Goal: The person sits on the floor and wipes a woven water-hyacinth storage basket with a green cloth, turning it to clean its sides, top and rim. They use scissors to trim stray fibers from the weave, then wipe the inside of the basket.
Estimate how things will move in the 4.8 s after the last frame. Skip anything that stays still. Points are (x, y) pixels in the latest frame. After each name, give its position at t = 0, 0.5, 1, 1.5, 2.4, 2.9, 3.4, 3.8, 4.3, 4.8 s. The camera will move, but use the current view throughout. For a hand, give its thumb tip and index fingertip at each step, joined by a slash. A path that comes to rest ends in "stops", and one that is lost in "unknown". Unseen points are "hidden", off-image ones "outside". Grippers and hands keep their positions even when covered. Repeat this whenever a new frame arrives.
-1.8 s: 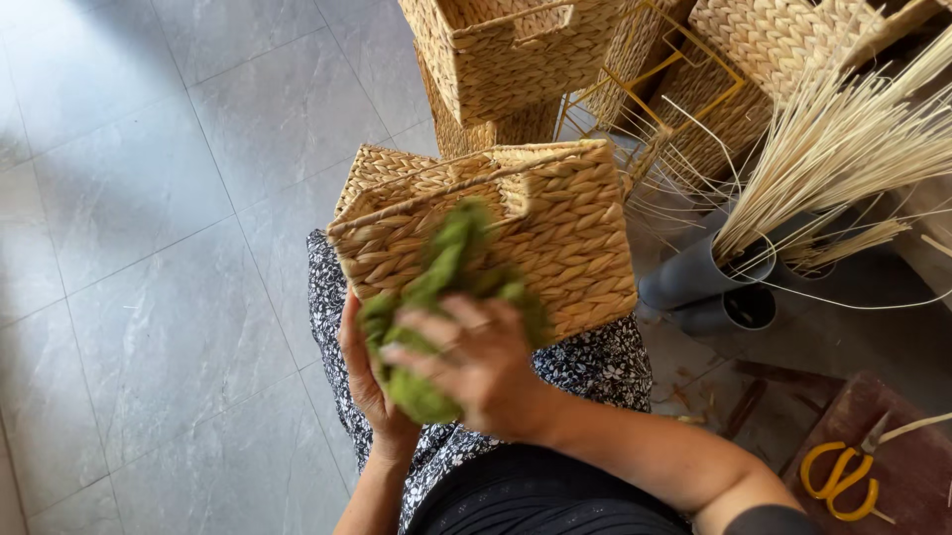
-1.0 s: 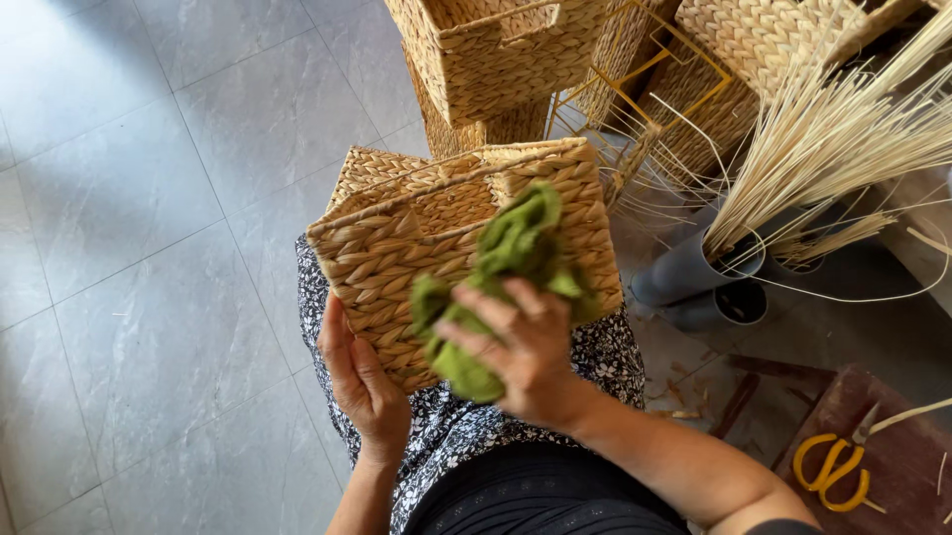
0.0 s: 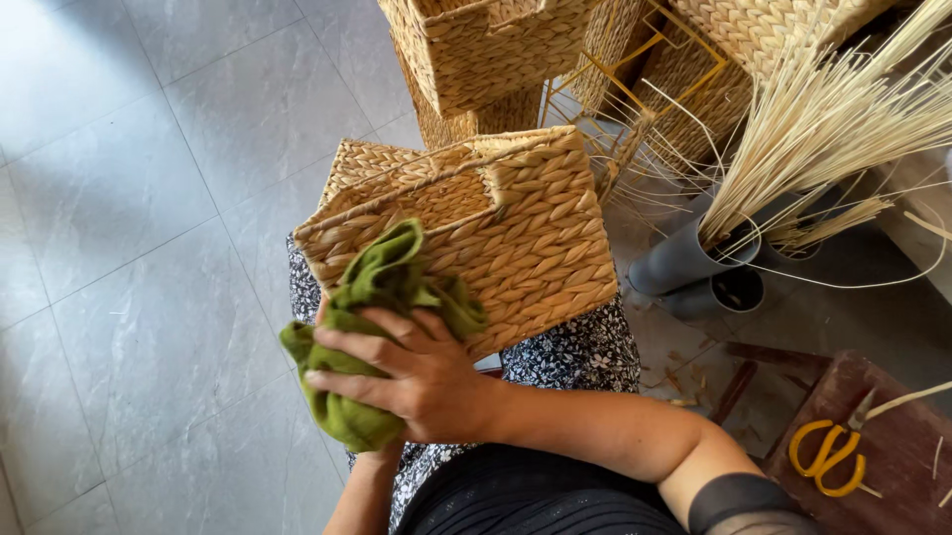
green cloth: (372, 327) (570, 197) (575, 275) (614, 217) (391, 216) (432, 197) (410, 240) (373, 298) (524, 192) (338, 287)
woven water-hyacinth basket with handle slots: (461, 245) (449, 246) (424, 273) (414, 287) (419, 217) (412, 224) (418, 229) (420, 225) (412, 230) (430, 218)
left hand: (353, 354)/(339, 308) (352, 329)/(329, 288) (545, 210)/(514, 197) (338, 199)/(339, 239) (255, 214)/(284, 216) (260, 236)/(279, 238) (263, 237)/(283, 240) (265, 240)/(285, 242) stops
right hand: (363, 404)/(319, 383) (525, 232)/(546, 194) (558, 285)/(553, 254) (628, 206)/(630, 192) (388, 238)/(386, 210) (430, 208)/(423, 178) (396, 293)/(379, 258) (382, 316)/(353, 316) (516, 234)/(499, 203) (353, 307)/(316, 304)

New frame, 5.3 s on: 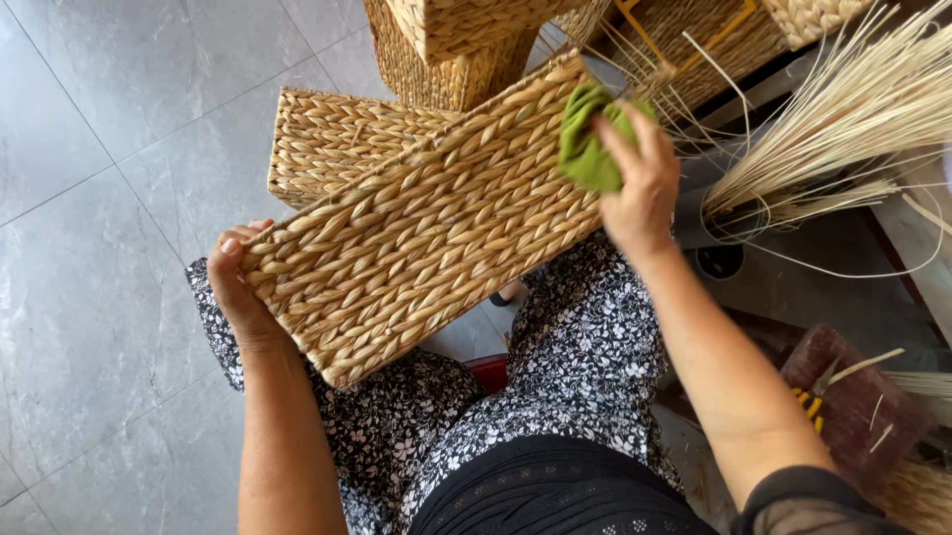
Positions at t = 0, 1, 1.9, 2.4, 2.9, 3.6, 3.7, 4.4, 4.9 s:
green cloth: (592, 137) (621, 142) (556, 161) (499, 171) (474, 179) (480, 187) (482, 188) (473, 189) (495, 167)
woven water-hyacinth basket with handle slots: (431, 223) (432, 218) (70, 299) outside outside outside stops
woven water-hyacinth basket with handle slots: (483, 21) (483, 21) (483, 21) (483, 21) (483, 21) (483, 21) (483, 21) (483, 21) outside
left hand: (229, 244)/(254, 255) (214, 242)/(262, 265) outside outside unknown
right hand: (584, 159)/(590, 124) (618, 174)/(614, 138) (573, 151)/(565, 135) (504, 157)/(497, 147) (475, 175)/(466, 163) (480, 182)/(472, 169) (481, 184)/(474, 169) (474, 185)/(469, 163) (499, 154)/(496, 141)

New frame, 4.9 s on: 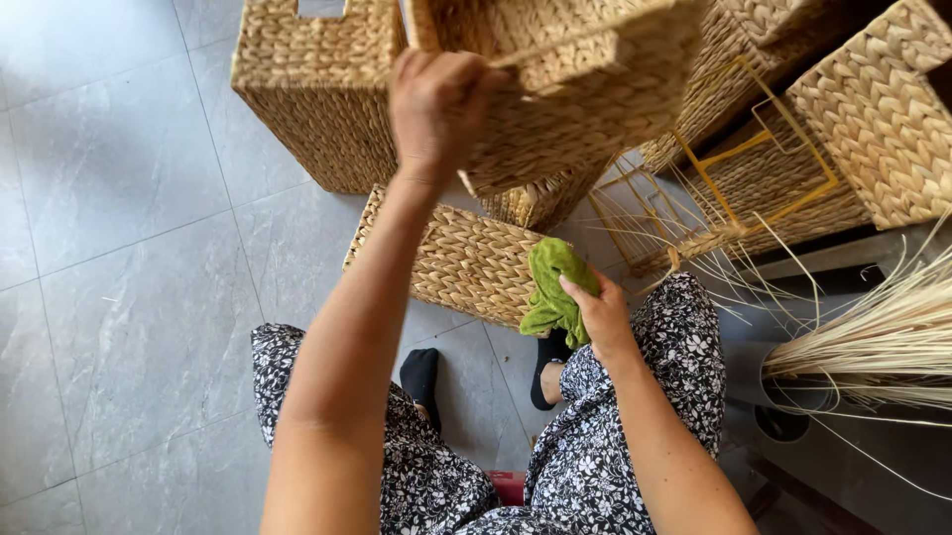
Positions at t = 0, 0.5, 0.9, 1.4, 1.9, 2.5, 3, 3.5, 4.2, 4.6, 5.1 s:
green cloth: (556, 290) (581, 285) (649, 272) (806, 419) (428, 474) (587, 425) (426, 493) (742, 461) (616, 519) outside outside
woven water-hyacinth basket with handle slots: (558, 74) (432, 192) (489, 352) (509, 452) (540, 437) (511, 450) (522, 442) outside outside stops
left hand: (498, 70)/(483, 83) (151, 109)/(160, 116) (348, 327)/(342, 316) (414, 402)/(408, 381) (426, 389)/(424, 372) (411, 381)/(416, 361) (409, 372)/(408, 363) (385, 481)/(376, 475) (571, 526)/(613, 481) outside outside/(656, 527)
right hand: (563, 280)/(562, 266) (604, 262)/(598, 248) (624, 283)/(616, 263) (828, 464)/(843, 387) (437, 510)/(389, 500) (520, 455)/(552, 421) (437, 528)/(392, 523) (740, 469)/(759, 435) outside outside/(716, 495) outside/(741, 500)

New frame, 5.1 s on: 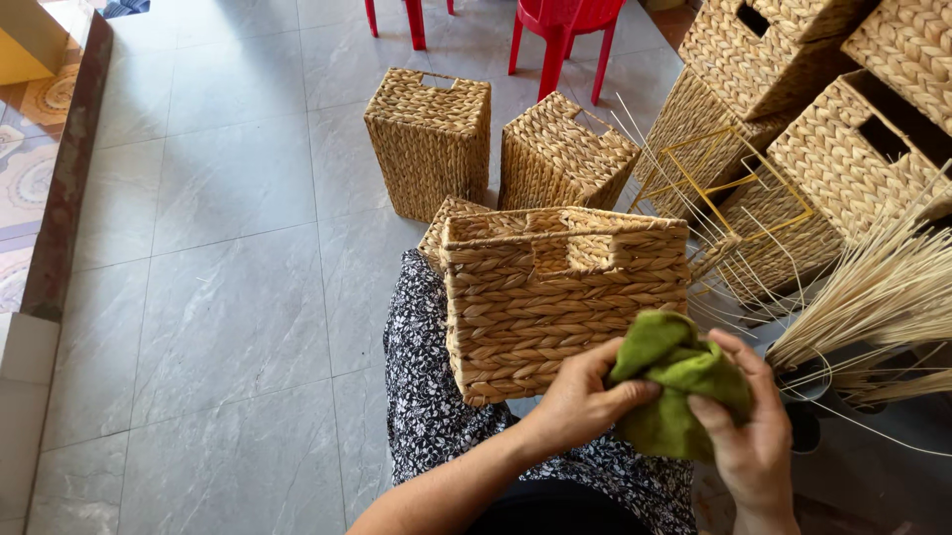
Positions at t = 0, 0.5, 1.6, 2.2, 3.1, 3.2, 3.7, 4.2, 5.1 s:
green cloth: (677, 382) (667, 388) (520, 314) (648, 281) (568, 289) (495, 315) (683, 279) (463, 362) (501, 373)
left hand: (663, 392)/(669, 353) (628, 375)/(638, 350) (437, 251)/(462, 257) (433, 244)/(457, 252) (473, 244)/(485, 247) (470, 242)/(484, 245) (493, 245)/(501, 245) (470, 236)/(485, 235) (473, 241)/(486, 239)
right hand: (707, 400)/(730, 338) (667, 388)/(690, 343) (531, 354)/(522, 338) (630, 304)/(633, 273) (566, 325)/(558, 293) (506, 343)/(492, 313) (679, 299)/(676, 272) (482, 394)/(454, 366) (511, 394)/(489, 371)

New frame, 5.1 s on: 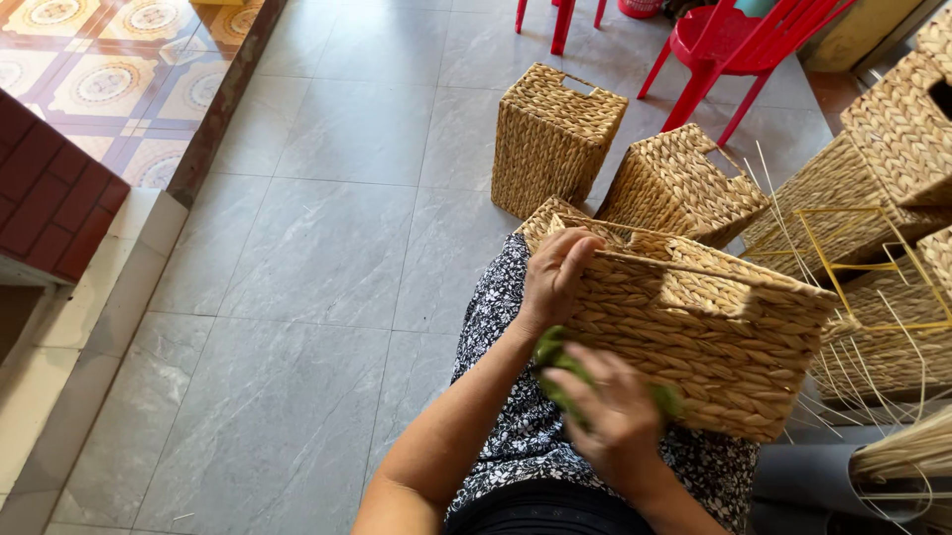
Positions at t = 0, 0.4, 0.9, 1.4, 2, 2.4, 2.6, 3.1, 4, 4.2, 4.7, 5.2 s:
green cloth: (573, 374) (663, 380) (614, 375) (714, 376) (559, 369) (723, 380) (826, 397) (755, 320) (791, 357) (703, 364) (591, 378) (710, 386)
woven water-hyacinth basket with handle slots: (687, 330) (685, 325) (685, 331) (684, 327) (680, 331) (688, 330) (688, 329) (677, 330) (679, 339) (672, 338) stops
left hand: (587, 242)/(596, 244) (593, 248)/(602, 249) (586, 247)/(597, 250) (591, 249)/(599, 251) (574, 243)/(586, 248) (594, 252)/(601, 255) (592, 245)/(600, 249) (584, 252)/(595, 257) (587, 255)/(596, 259) (573, 250)/(587, 257) stops
right hand: (575, 398)/(564, 368) (662, 408)/(662, 374) (614, 396)/(615, 365) (714, 384)/(723, 354) (551, 398)/(544, 364) (718, 402)/(728, 370) (824, 393)/(852, 369) (722, 347)/(761, 317) (766, 377)/(791, 347) (677, 378)/(693, 354) (586, 417)/(586, 390) (689, 402)/(705, 384)

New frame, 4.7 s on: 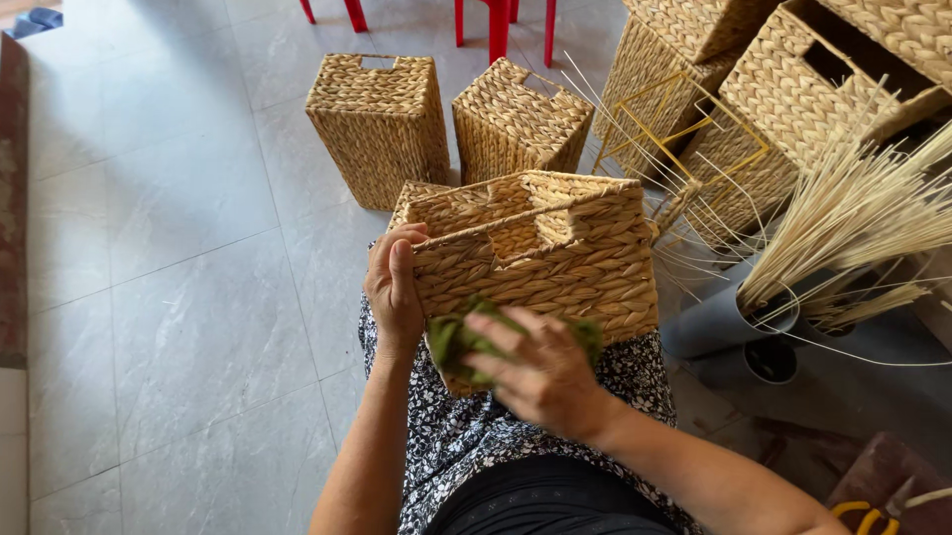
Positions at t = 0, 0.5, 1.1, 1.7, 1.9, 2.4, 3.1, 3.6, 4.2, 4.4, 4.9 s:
green cloth: (479, 345) (582, 300) (515, 304) (582, 258) (462, 328) (631, 251) (454, 353) (621, 266) (520, 294) (650, 247) (433, 363)
left hand: (400, 242)/(421, 238) (396, 236)/(421, 235) (404, 238)/(425, 238) (410, 233)/(428, 230) (410, 231)/(429, 228) (418, 232)/(434, 229) (408, 233)/(428, 229) (414, 231)/(435, 227) (411, 235)/(429, 232) (423, 233)/(440, 231) (408, 237)/(428, 234)
right hand: (492, 382)/(476, 359) (574, 321)/(575, 301) (533, 330)/(525, 317) (576, 285)/(580, 254) (470, 354)/(454, 330) (620, 266)/(631, 236) (482, 379)/(463, 353) (623, 283)/(631, 261) (535, 306)/(536, 282) (637, 255)/(648, 231) (461, 400)/(440, 372)

